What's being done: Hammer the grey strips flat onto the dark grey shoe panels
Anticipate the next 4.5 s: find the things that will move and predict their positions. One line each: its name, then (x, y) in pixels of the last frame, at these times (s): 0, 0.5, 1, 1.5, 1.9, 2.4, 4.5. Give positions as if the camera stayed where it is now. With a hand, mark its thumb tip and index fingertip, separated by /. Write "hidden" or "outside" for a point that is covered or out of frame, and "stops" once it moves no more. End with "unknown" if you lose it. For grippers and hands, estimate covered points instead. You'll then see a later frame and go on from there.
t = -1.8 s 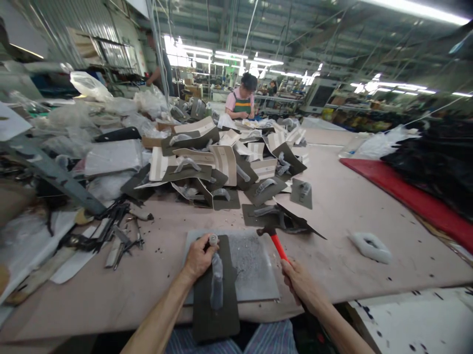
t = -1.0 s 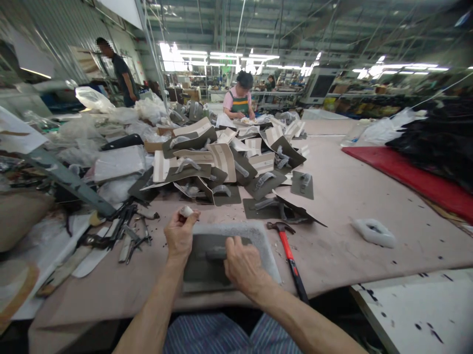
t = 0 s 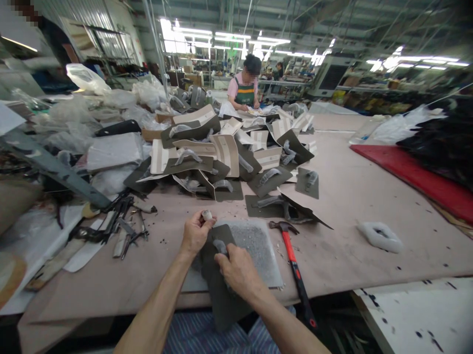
red and black claw hammer: (293, 260) (293, 260) (291, 257) (288, 252) (256, 230) (273, 233) (299, 262)
small metal punch: (206, 216) (209, 226) (211, 229) (215, 234) (216, 235) (216, 233) (191, 236)
left hand: (216, 220)/(212, 215) (215, 228)/(213, 225) (218, 232)/(217, 229) (219, 237)/(219, 233) (218, 239)/(221, 236) (219, 239)/(220, 235) (196, 234)/(196, 237)
right hand: (221, 255)/(223, 261) (216, 273)/(221, 254) (283, 260)/(287, 253) (284, 244)/(281, 254) (256, 237)/(261, 248) (270, 238)/(275, 249) (253, 216)/(253, 210)

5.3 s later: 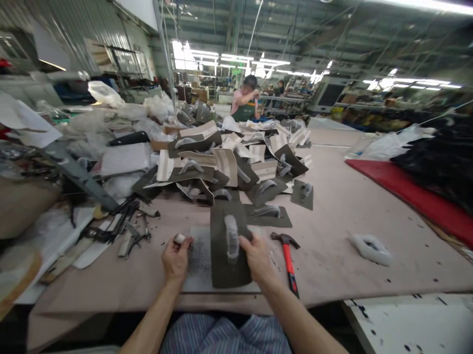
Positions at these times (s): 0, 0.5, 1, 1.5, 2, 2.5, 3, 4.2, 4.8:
red and black claw hammer: (290, 265) (290, 265) (290, 265) (290, 265) (285, 272) (245, 234) (249, 239) (287, 265) (287, 265)
small metal punch: (179, 239) (202, 221) (207, 226) (211, 229) (212, 230) (213, 231) (213, 234) (184, 209) (207, 231)
dark grey panel with grey strip: (231, 244) (214, 265) (214, 268) (215, 269) (215, 270) (215, 269) (215, 273) (218, 261) (222, 273)
left hand: (188, 236)/(185, 236) (210, 224)/(207, 222) (213, 227)/(210, 226) (215, 233)/(215, 229) (215, 235)/(216, 230) (214, 235)/(217, 231) (214, 236)/(218, 231) (195, 213)/(191, 210) (212, 232)/(211, 230)
right hand: (242, 235)/(238, 233) (229, 255)/(227, 239) (212, 269)/(209, 257) (246, 254)/(246, 244) (288, 267)/(291, 269) (242, 236)/(247, 244) (244, 240)/(248, 248) (221, 244)/(225, 239) (224, 257)/(229, 244)

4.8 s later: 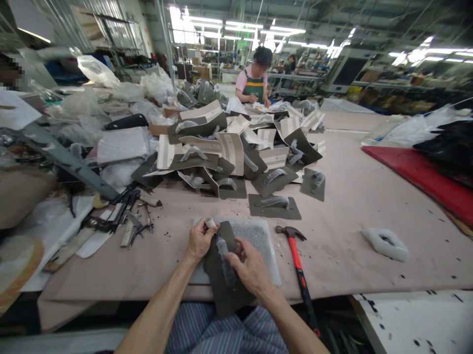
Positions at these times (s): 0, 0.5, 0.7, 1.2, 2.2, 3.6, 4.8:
red and black claw hammer: (299, 265) (297, 261) (296, 264) (292, 270) (264, 237) (301, 264) (301, 264)
small metal punch: (211, 224) (213, 223) (213, 224) (213, 225) (219, 229) (200, 219) (209, 223)
dark grey panel with grey strip: (274, 205) (274, 205) (274, 205) (274, 205) (274, 205) (274, 205) (222, 267)
left hand: (216, 226)/(215, 223) (218, 228)/(217, 225) (219, 228)/(218, 226) (218, 228)/(218, 227) (220, 234)/(222, 230) (209, 221)/(205, 223) (217, 225)/(213, 220)
right hand: (229, 253)/(234, 239) (295, 260)/(298, 258) (287, 259)/(290, 264) (284, 259)/(285, 264) (260, 241)/(263, 246) (231, 208)/(235, 203) (215, 260)/(220, 247)

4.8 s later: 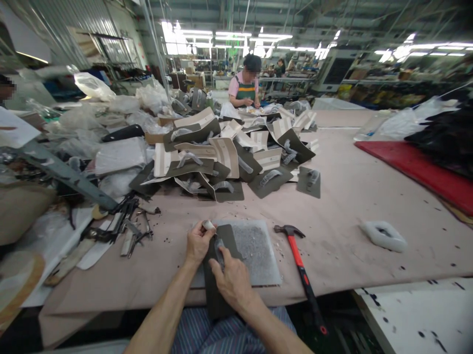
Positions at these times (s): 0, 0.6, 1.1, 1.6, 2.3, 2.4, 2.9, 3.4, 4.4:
red and black claw hammer: (299, 264) (300, 262) (277, 237) (267, 226) (303, 257) stops
small metal punch: (207, 226) (209, 228) (218, 231) (218, 230) (217, 230) (216, 231) (189, 213) (210, 225) (214, 228)
dark grey panel with grey strip: (222, 269) (224, 270) (225, 270) (226, 271) (225, 268) (224, 272) (219, 245) (222, 271) (220, 274)
left hand: (215, 228)/(211, 223) (215, 230)/(213, 225) (220, 235)/(221, 230) (220, 235)/(222, 230) (220, 235)/(219, 230) (221, 235)/(219, 229) (200, 216)/(195, 212) (216, 228)/(214, 226) (218, 233)/(219, 229)
right hand: (214, 262)/(219, 249) (295, 261)/(301, 257) (273, 237)/(270, 249) (256, 228)/(257, 238) (269, 252)/(264, 236) (240, 265)/(226, 248) (228, 246)/(229, 239) (214, 255)/(221, 243) (297, 259)/(301, 258)

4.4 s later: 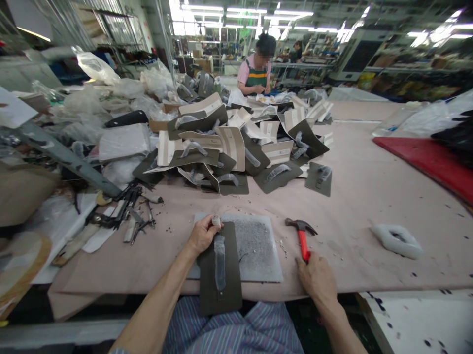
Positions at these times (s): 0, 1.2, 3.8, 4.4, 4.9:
red and black claw hammer: (306, 258) (272, 241) (300, 247) stops
small metal punch: (217, 221) (218, 227) (213, 216) (207, 215) (221, 221)
dark grey panel with grey strip: (319, 177) (319, 177) (316, 191) (225, 266) (227, 265)
left hand: (220, 226)/(221, 222) (221, 233)/(224, 231) (218, 216)/(216, 211) (216, 218)/(211, 214) (227, 224)/(225, 221)
right hand: (301, 258)/(305, 256) (272, 245)/(275, 252) (316, 186)/(327, 176) (228, 274)/(227, 246) (230, 270)/(227, 251)

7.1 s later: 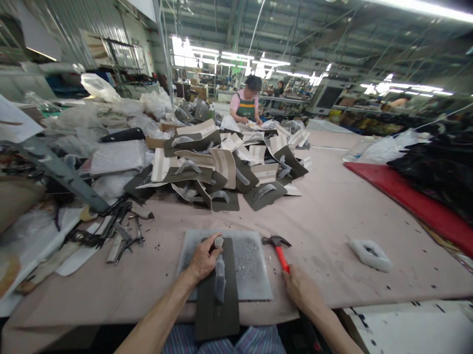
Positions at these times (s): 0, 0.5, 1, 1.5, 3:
red and black claw hammer: (285, 267) (288, 274) (288, 274) (288, 274) (246, 255)
small metal punch: (219, 242) (198, 228) (198, 230) (206, 236) (212, 237)
dark grey panel with grey strip: (219, 285) (217, 286) (217, 275) (213, 281) (213, 282)
left hand: (219, 249)/(222, 237) (207, 229)/(202, 227) (207, 233)/(203, 229) (212, 238)/(210, 235) (215, 244)/(219, 241)
right hand: (280, 268)/(278, 265) (224, 281)/(215, 271) (220, 262)/(223, 250) (226, 263)/(230, 250) (248, 248)/(252, 257)

